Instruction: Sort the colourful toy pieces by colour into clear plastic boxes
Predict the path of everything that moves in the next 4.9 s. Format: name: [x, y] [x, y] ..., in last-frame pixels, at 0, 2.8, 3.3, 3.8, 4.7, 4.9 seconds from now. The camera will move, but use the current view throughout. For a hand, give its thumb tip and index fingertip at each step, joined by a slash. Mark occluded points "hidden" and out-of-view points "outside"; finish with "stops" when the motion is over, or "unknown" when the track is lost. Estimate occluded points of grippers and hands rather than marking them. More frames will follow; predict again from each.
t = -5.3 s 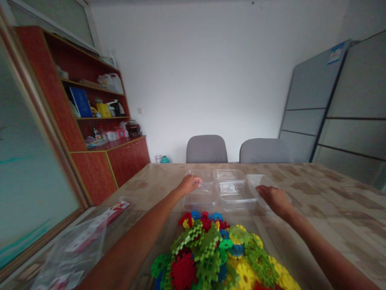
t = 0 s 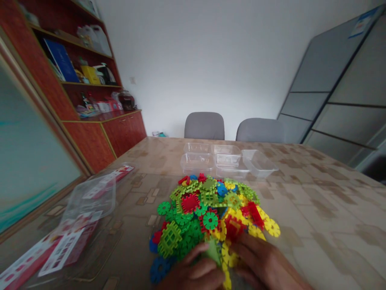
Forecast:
red square toy piece: [190, 203] [190, 203] [190, 203] [190, 203] [195, 209] [193, 213]
red flat toy piece: [255, 214] [255, 214] [255, 214] [255, 214] [267, 205] [264, 204]
right hand: [236, 265]/[232, 261] [238, 174]/[230, 170] [247, 179]/[240, 174] [240, 235]/[233, 222] [266, 206]/[262, 199] [264, 205]/[258, 197]

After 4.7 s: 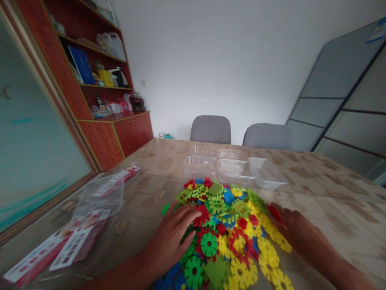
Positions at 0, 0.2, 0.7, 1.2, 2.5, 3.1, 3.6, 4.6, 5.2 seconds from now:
red square toy piece: [201, 214] [200, 219] [195, 251] [195, 251] [195, 251] [212, 250] [208, 253] [226, 154] [225, 158]
left hand: [191, 229]/[202, 215] [194, 227]/[203, 222] [192, 230]/[202, 233] [191, 287]/[203, 235] outside/[223, 259] [189, 227]/[198, 223] [191, 235]/[200, 231] [196, 241]/[202, 244] [191, 240]/[203, 245]
right hand: [275, 216]/[271, 208] [273, 215]/[266, 206] [252, 242]/[243, 246] [214, 275]/[210, 254] [249, 264]/[236, 236] [221, 270]/[212, 236] [212, 248]/[207, 241] [223, 148]/[224, 144] [226, 200]/[222, 199]

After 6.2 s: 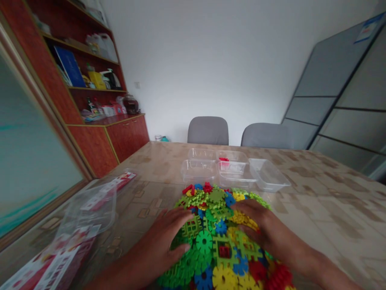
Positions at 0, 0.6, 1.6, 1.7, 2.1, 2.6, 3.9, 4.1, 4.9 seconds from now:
light green lattice toy piece: [191, 226] [190, 217] [209, 228] [211, 229] [220, 234] [215, 226] [232, 174] [231, 172] [227, 180]
left hand: [184, 244]/[195, 219] [185, 229]/[192, 206] [223, 274]/[235, 232] [225, 277]/[237, 235] [219, 253]/[218, 207] [219, 231]/[217, 226] [215, 221]/[209, 202] [210, 215]/[204, 196] [197, 198]/[195, 185]
right hand: [243, 225]/[230, 210] [241, 218]/[237, 221] [254, 264]/[234, 228] [252, 264]/[233, 229] [253, 260]/[235, 225] [252, 220]/[243, 197] [234, 173]/[235, 170] [234, 165]/[235, 166] [231, 176]/[232, 176]

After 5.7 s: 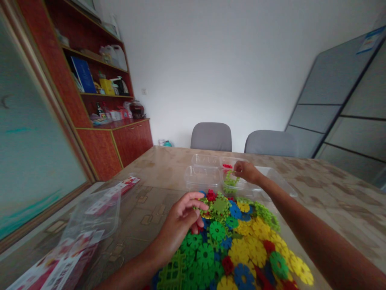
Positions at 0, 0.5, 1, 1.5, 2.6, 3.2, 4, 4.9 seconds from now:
green flower-shaped toy disc: hidden hidden hidden hidden [217, 259] [209, 264] [200, 269] [215, 251]
left hand: [202, 209]/[202, 198] [199, 206]/[201, 196] [188, 208]/[197, 200] outside/[183, 248] [184, 268]/[191, 270] outside/[195, 267] [182, 276]/[183, 271] [186, 271]/[191, 269]
right hand: [232, 173]/[232, 171] [231, 179]/[234, 180] [253, 214]/[248, 217] unknown

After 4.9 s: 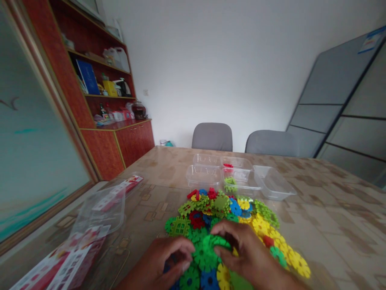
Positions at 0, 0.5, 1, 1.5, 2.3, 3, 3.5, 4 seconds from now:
green flower-shaped toy disc: [216, 243] [277, 179] [271, 175] [271, 193] stops
yellow flower-shaped toy disc: hidden hidden hidden hidden [234, 284] [234, 284] [234, 284] outside
left hand: [189, 263]/[193, 260] [188, 257]/[189, 264] [186, 256]/[188, 265] [183, 252]/[186, 260] [191, 287]/[203, 272] outside/[209, 281] outside/[240, 283] outside
right hand: [220, 249]/[213, 241] [277, 177]/[277, 178] [270, 174]/[271, 174] [273, 176]/[270, 179] [251, 271]/[237, 264] outside/[245, 283] [264, 271]/[261, 279] [257, 278]/outside

